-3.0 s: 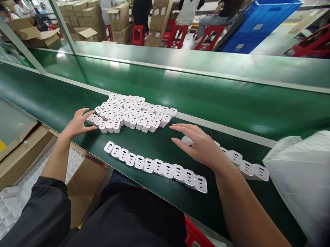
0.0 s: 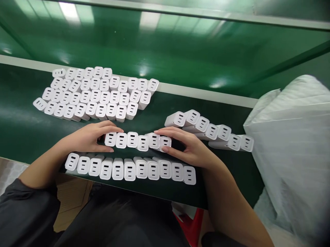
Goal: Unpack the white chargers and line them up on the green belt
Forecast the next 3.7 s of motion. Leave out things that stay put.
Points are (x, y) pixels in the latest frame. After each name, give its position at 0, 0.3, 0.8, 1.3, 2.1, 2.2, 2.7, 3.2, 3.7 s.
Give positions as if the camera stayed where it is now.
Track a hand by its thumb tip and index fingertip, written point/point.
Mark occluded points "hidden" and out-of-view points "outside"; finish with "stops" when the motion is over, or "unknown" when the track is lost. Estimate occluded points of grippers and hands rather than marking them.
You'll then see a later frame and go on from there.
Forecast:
white charger: (165, 143) (163, 145) (164, 146) (164, 145) (172, 142) (182, 139) (187, 136) stops
right hand: (163, 147)/(154, 134) (163, 149)/(154, 135) (167, 143)/(157, 133) (162, 153)/(155, 133) (173, 150)/(170, 136) (182, 146)/(178, 133) (165, 152)/(158, 145) (161, 151)/(152, 147) (161, 154)/(152, 148)

